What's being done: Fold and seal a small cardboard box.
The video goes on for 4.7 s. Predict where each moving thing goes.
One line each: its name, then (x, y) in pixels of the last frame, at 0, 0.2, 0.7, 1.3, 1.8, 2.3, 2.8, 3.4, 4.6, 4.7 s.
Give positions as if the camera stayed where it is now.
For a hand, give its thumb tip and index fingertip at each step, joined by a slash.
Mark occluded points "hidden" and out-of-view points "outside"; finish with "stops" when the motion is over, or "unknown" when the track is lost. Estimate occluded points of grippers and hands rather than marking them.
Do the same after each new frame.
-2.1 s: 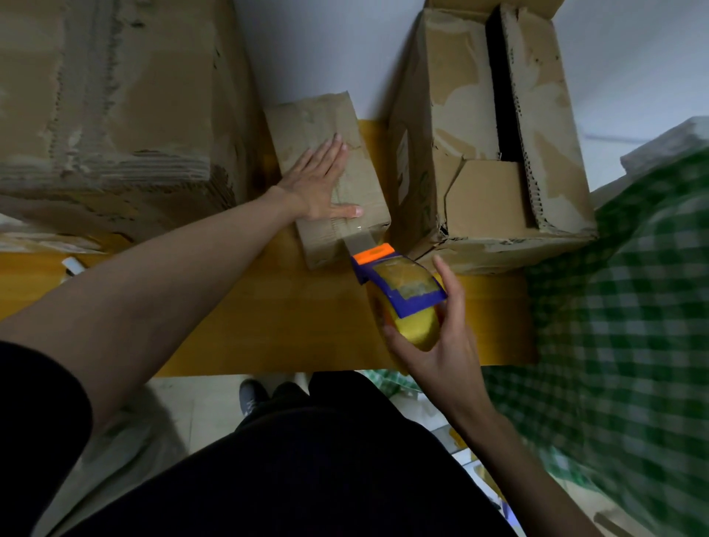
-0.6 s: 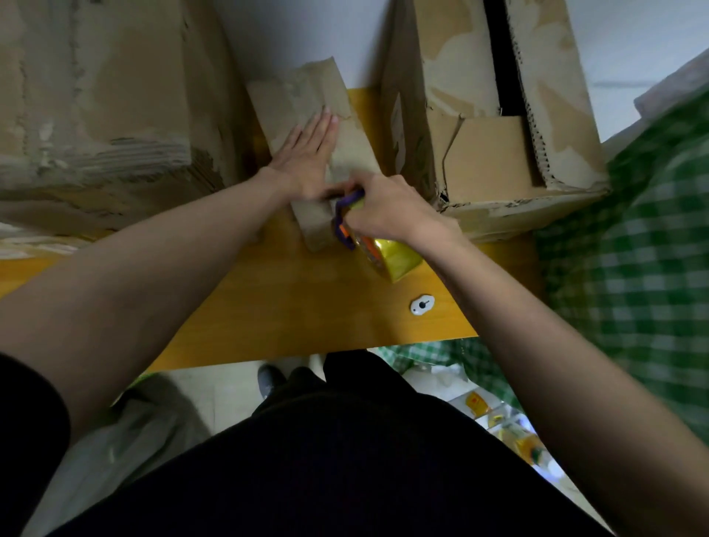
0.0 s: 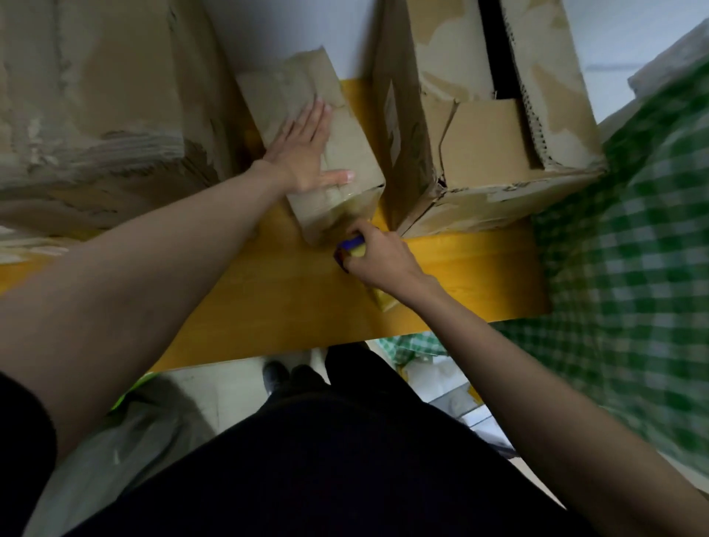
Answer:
small cardboard box: (311, 142) (311, 145) (308, 142) (310, 189) (312, 218) (304, 258) (301, 260) (282, 263) (274, 270) (274, 270)
blue and orange tape dispenser with tape roll: (369, 266) (377, 268) (398, 277) (428, 282) (440, 271) (440, 269) (456, 274) (449, 270) (414, 272) (415, 271)
left hand: (354, 174)/(326, 105) (354, 175)/(334, 119) (357, 212)/(331, 142) (335, 213)/(312, 166) (344, 200)/(318, 154) (336, 184)/(339, 168) (343, 179)/(343, 175) (360, 266)/(356, 209) (318, 190)/(327, 221) (329, 197)/(344, 243)
right hand: (343, 259)/(343, 234) (358, 266)/(357, 236) (393, 284)/(394, 251) (420, 285)/(430, 240) (435, 281)/(451, 229) (435, 278)/(450, 227) (451, 282)/(470, 232) (442, 281)/(464, 230) (412, 306)/(438, 247) (410, 307)/(437, 247)

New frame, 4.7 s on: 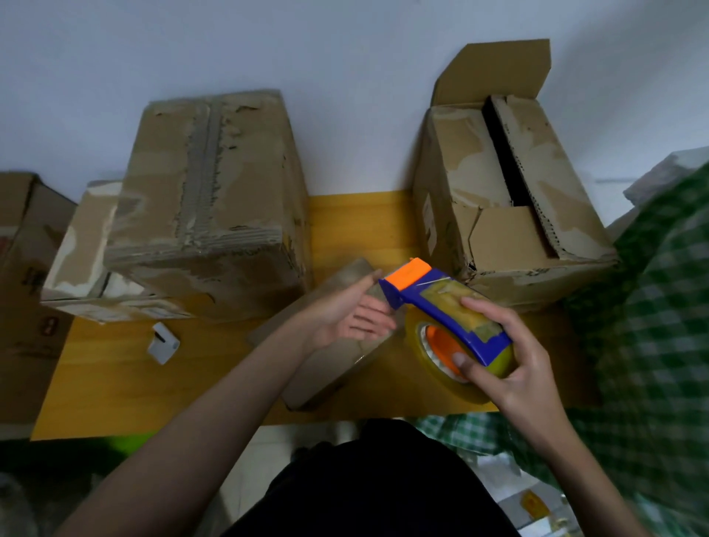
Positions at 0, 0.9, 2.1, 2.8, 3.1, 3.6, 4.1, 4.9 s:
small cardboard box: (326, 337) (326, 337) (326, 337) (326, 336) (323, 338) (323, 339) (321, 324) (327, 319)
blue and orange tape dispenser with tape roll: (452, 323) (443, 332) (440, 306) (438, 308) (432, 309) (429, 319) (428, 318) (464, 344)
left hand: (382, 273)/(391, 312) (379, 284)/(386, 291) (365, 259)/(357, 254) (367, 290)/(374, 262) (365, 299)/(377, 265) (372, 304)/(382, 276) (389, 335)/(380, 283) (396, 324)/(401, 287)
right hand: (449, 355)/(468, 303) (443, 378)/(449, 321) (433, 336)/(438, 289) (430, 340)/(436, 293) (425, 341)/(430, 291) (423, 354)/(428, 306) (421, 359)/(430, 303) (459, 381)/(465, 330)

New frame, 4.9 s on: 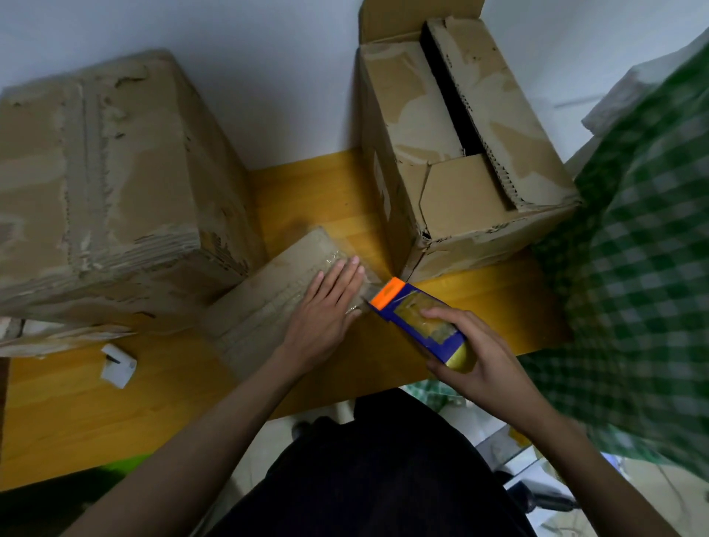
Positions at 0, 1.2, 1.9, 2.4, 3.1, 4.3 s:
small cardboard box: (288, 310) (287, 309) (282, 311) (258, 326) (256, 327) (269, 331)
blue and orange tape dispenser with tape roll: (425, 326) (404, 313) (430, 324) (414, 336) (393, 316) (395, 316)
left hand: (358, 308)/(357, 267) (358, 307)/(360, 267) (372, 296)/(361, 273) (352, 318)/(336, 281) (347, 325)/(329, 297) (300, 246)/(299, 249)
right hand: (426, 365)/(424, 312) (378, 311)/(384, 290) (412, 312)/(420, 294) (414, 353)/(415, 317) (383, 358)/(379, 331) (341, 310)/(347, 316)

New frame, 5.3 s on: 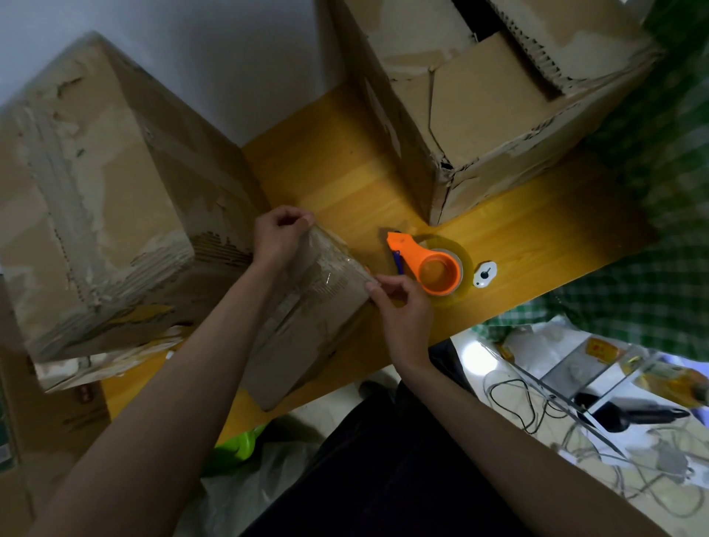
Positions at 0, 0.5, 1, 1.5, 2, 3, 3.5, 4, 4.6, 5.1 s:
small cardboard box: (305, 313) (300, 325) (297, 325) (298, 318) (296, 318) (292, 320) (294, 323) (287, 320) (302, 313) (313, 318)
left hand: (309, 217)/(312, 216) (337, 261)/(343, 247) (348, 257)/(349, 252) (334, 247)/(326, 232) (302, 227)/(304, 225) (307, 232)/(318, 233) (351, 267)/(355, 258) (308, 309)/(303, 272) (277, 368)/(253, 327) (330, 404)/(318, 326)
right hand: (371, 280)/(375, 278) (351, 272)/(350, 255) (349, 262)/(350, 263) (362, 281)/(372, 283) (359, 282)/(370, 284) (363, 281)/(369, 288) (365, 282)/(372, 288) (368, 283)/(376, 284) (335, 314)/(348, 275) (360, 390)/(339, 300)

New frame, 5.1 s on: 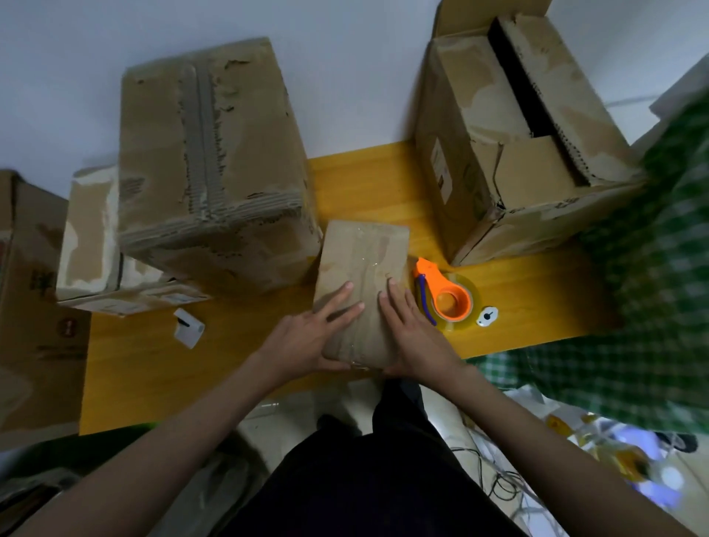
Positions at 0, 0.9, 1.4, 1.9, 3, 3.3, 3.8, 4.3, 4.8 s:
small cardboard box: (361, 293) (374, 226) (370, 232) (376, 234) stops
blue and orange tape dispenser with tape roll: (446, 297) (448, 294) (456, 290) (472, 274) (466, 271) (445, 272) (436, 272) (437, 267) (433, 263)
left hand: (356, 369)/(366, 300) (386, 290)/(379, 229) (383, 294)/(369, 245) (405, 227)/(413, 236) (347, 295)/(348, 299) (344, 291)/(341, 301) (348, 288)/(342, 301) (346, 287)/(310, 293) (411, 317)/(363, 270)
right hand: (379, 370)/(384, 287) (422, 317)/(440, 297) (455, 312)/(464, 308) (483, 280)/(487, 280) (464, 273)/(471, 267) (433, 273)/(457, 267) (420, 276)/(445, 272) (429, 279)/(440, 264) (442, 280)/(435, 243)

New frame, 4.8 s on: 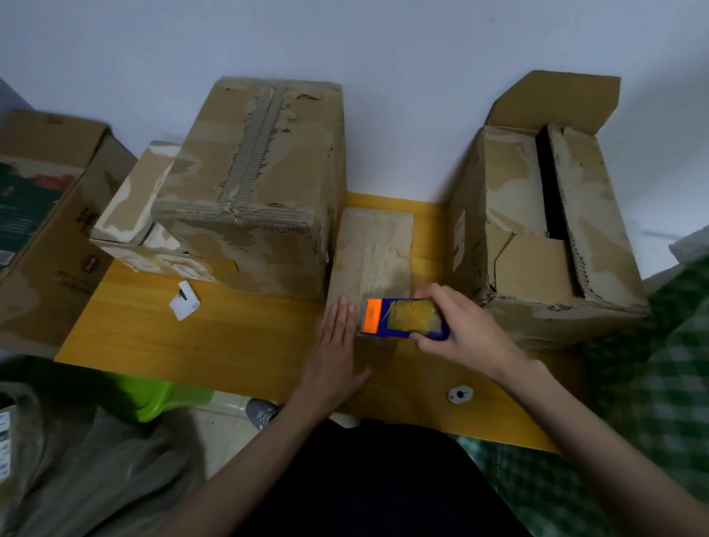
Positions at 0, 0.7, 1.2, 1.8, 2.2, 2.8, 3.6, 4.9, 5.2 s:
blue and orange tape dispenser with tape roll: (409, 318) (393, 330) (437, 327) (439, 329) (427, 334) (430, 338) (469, 351) (449, 347) (448, 347)
left hand: (377, 363)/(347, 302) (354, 375)/(333, 307) (363, 377)/(347, 307) (391, 374)/(371, 308) (377, 382)/(368, 312) (391, 388)/(377, 313) (391, 389)/(392, 319) stops
right hand: (410, 335)/(416, 300) (405, 351)/(403, 301) (455, 351)/(450, 301) (453, 346)/(453, 308) (438, 352)/(440, 313) (439, 361)/(446, 319) (490, 369)/(462, 323) (430, 334)/(409, 314) (426, 336)/(408, 318)

